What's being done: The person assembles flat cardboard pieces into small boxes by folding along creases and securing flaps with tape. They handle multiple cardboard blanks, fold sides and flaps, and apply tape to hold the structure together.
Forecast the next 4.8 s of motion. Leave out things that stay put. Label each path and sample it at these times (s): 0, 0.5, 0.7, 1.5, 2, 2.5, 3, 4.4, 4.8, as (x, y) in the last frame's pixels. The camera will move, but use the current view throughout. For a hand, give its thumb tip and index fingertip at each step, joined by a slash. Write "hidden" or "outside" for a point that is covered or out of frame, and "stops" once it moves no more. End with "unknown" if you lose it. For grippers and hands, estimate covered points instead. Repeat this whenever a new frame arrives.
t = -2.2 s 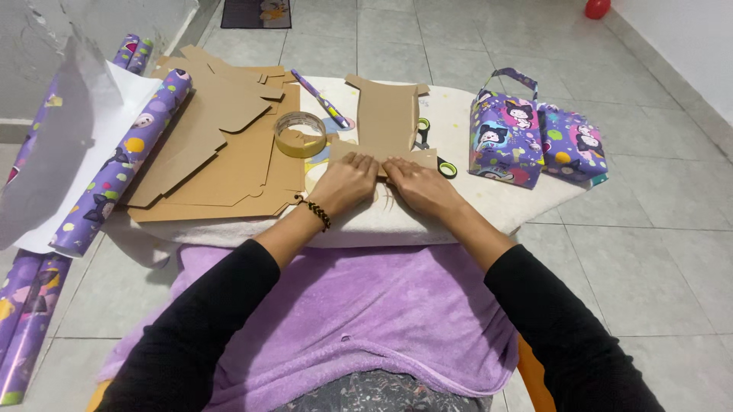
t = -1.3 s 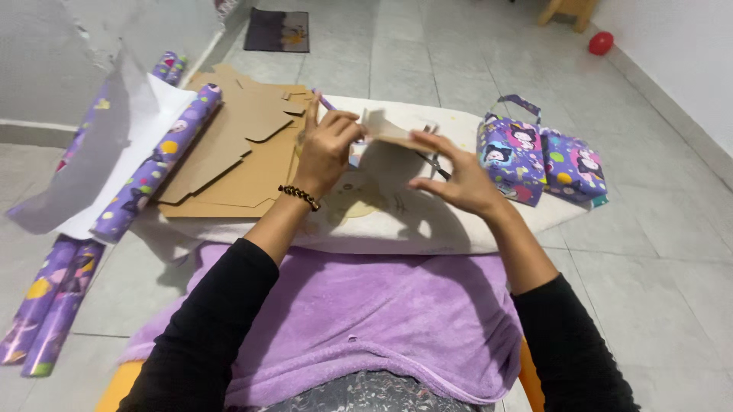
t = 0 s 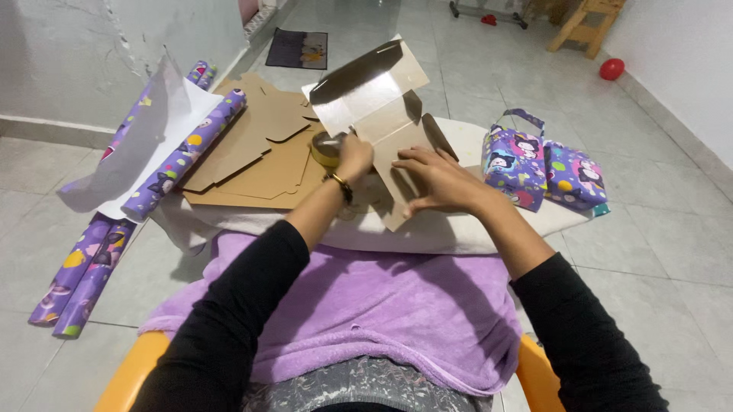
brown cardboard box blank: (384, 128) (418, 156) (411, 157) (417, 160) (389, 152) (368, 157) (355, 161) (352, 160) (364, 160)
left hand: (366, 142)/(367, 141) (410, 166)/(400, 145) (420, 207)/(403, 196) (391, 199)/(392, 200) (341, 142)/(349, 139) (423, 192)/(427, 179) (402, 173)/(400, 162) (399, 179)/(396, 179) (419, 163)/(420, 166)
right hand: (409, 220)/(393, 162) (426, 194)/(423, 184) (418, 204)/(416, 193) (465, 166)/(456, 169) (454, 169)/(481, 151) (450, 163)/(451, 166) (444, 183)/(441, 155) (428, 143)/(437, 115) (448, 161)/(455, 152)

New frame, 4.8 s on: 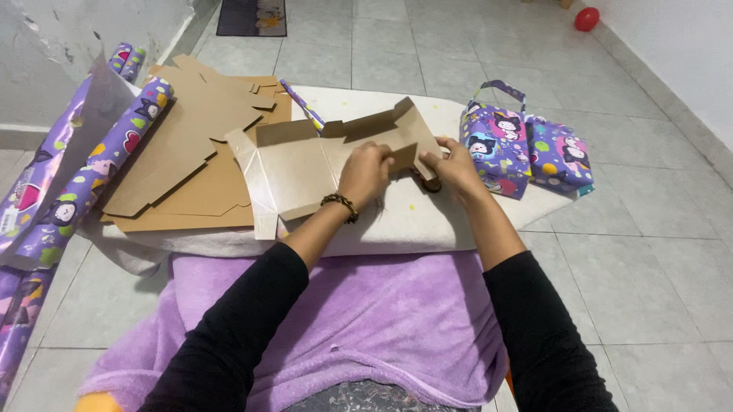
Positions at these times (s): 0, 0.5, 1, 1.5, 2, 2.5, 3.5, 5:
brown cardboard box blank: (330, 160) (333, 160) (349, 183) (367, 175) (346, 172) (348, 178) (347, 181) (344, 187)
left hand: (391, 161)/(393, 163) (401, 142)/(401, 137) (412, 112)/(400, 125) (378, 118)/(372, 123) (388, 131)/(383, 129) (385, 136)/(389, 132) (377, 144)/(376, 147) (368, 150)/(359, 156)
right hand: (424, 155)/(431, 143) (418, 138)/(424, 118) (401, 156)/(406, 120) (420, 145)/(414, 128) (408, 129)/(410, 123) (405, 133)/(406, 128) (392, 148)/(398, 146) (384, 155)/(386, 151)

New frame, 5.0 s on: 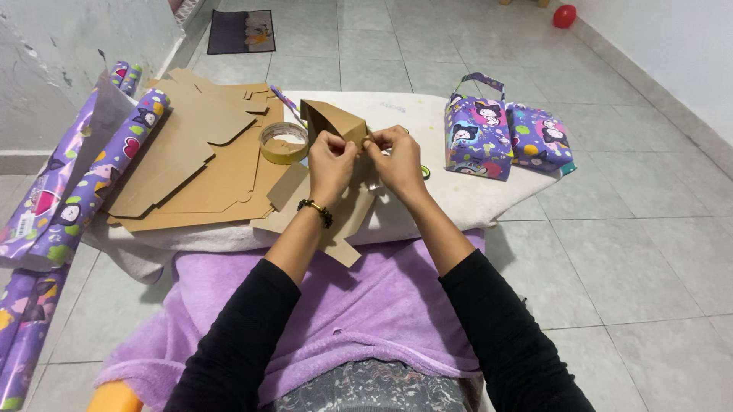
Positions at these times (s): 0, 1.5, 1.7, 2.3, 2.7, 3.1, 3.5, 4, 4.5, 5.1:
brown cardboard box blank: (332, 177) (332, 178) (332, 167) (319, 128) (313, 142) (321, 125) (354, 139) (366, 154) stops
left hand: (352, 140)/(344, 147) (360, 140)/(357, 141) (368, 121)/(357, 122) (334, 136)/(322, 128) (343, 152)/(333, 142) (340, 129)/(327, 127) (376, 105)/(372, 107) (406, 128)/(404, 126) (407, 127)/(402, 128) (405, 130)/(400, 132)
right hand: (368, 143)/(369, 140) (371, 139)/(375, 138) (375, 119)/(380, 117) (361, 139)/(353, 121) (360, 148)/(352, 130) (354, 128)/(357, 120) (392, 107)/(395, 98) (416, 129)/(419, 125) stops

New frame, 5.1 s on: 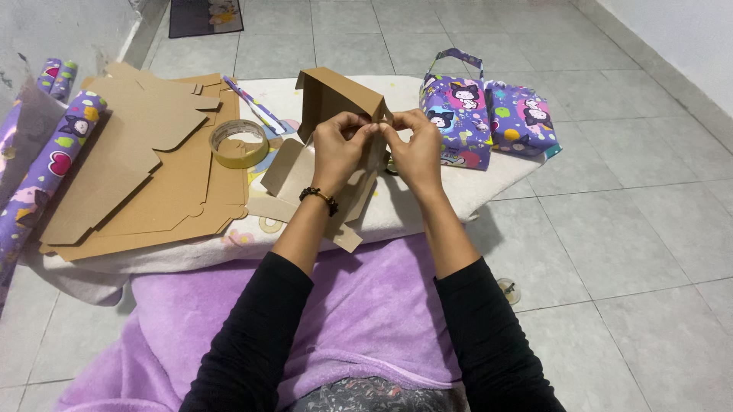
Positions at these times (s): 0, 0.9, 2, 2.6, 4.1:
right hand: (383, 126)/(386, 120) (378, 132)/(379, 125) (376, 136)/(380, 127) (390, 129)/(388, 126) (383, 140)/(393, 106)

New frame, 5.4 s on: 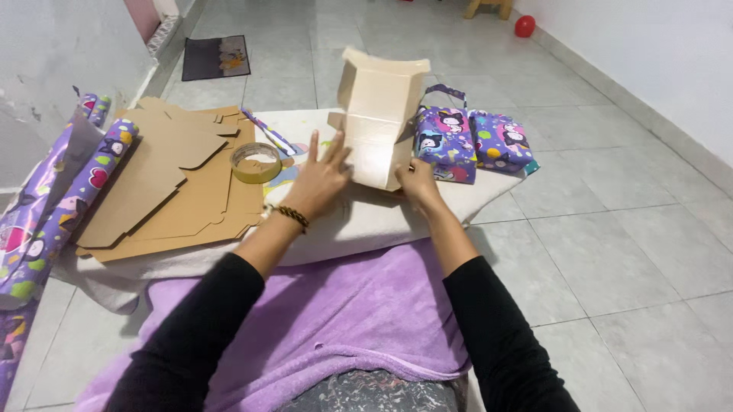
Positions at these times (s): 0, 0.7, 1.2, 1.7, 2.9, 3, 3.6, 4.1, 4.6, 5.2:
brown cardboard box blank: (376, 124) (346, 118) (316, 111) (331, 112) (335, 114) (333, 114) (326, 113) (308, 115) (305, 116) (323, 111)
left hand: (335, 180)/(346, 168) (376, 200)/(370, 199) (349, 169)/(346, 168) (357, 200)/(354, 179) (353, 192)/(350, 191) (350, 187)/(345, 189) (348, 183)/(346, 184) (345, 182)/(346, 182) (347, 187)/(346, 182) (343, 182)/(349, 175)
right hand: (394, 162)/(394, 163) (378, 175)/(372, 176) (364, 188)/(360, 160) (352, 174)/(359, 171) (378, 170)/(376, 173) (378, 170)/(376, 173) (366, 180)/(363, 176) (359, 177)/(357, 175) (359, 181)/(356, 179) (356, 183)/(355, 182)

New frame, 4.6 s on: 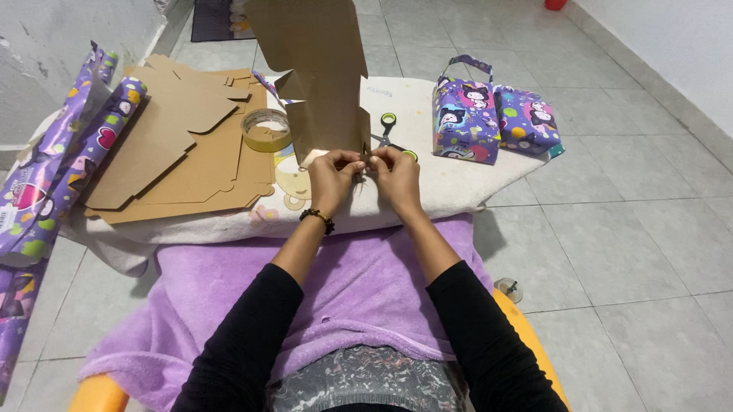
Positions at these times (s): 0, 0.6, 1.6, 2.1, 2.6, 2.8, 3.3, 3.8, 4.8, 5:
brown cardboard box blank: (321, 85) (340, 80) (340, 79) (341, 81) (322, 72) (318, 83) (319, 129) (312, 142) (309, 145) (312, 149)
left hand: (361, 163)/(360, 158) (356, 158)/(363, 151) (368, 145)/(367, 141) (383, 103)/(362, 107) (360, 85)/(355, 87) (350, 111)/(343, 105) (356, 149)/(348, 141) (351, 146)/(360, 146) (345, 140)/(354, 138) (344, 139)/(352, 136)
right hand: (374, 158)/(371, 155) (371, 160)/(370, 158) (371, 159)/(375, 143) (386, 147)/(381, 128) (374, 145)/(369, 122) (381, 142)/(375, 122) (376, 137)/(379, 130) (374, 135)/(375, 132) stops

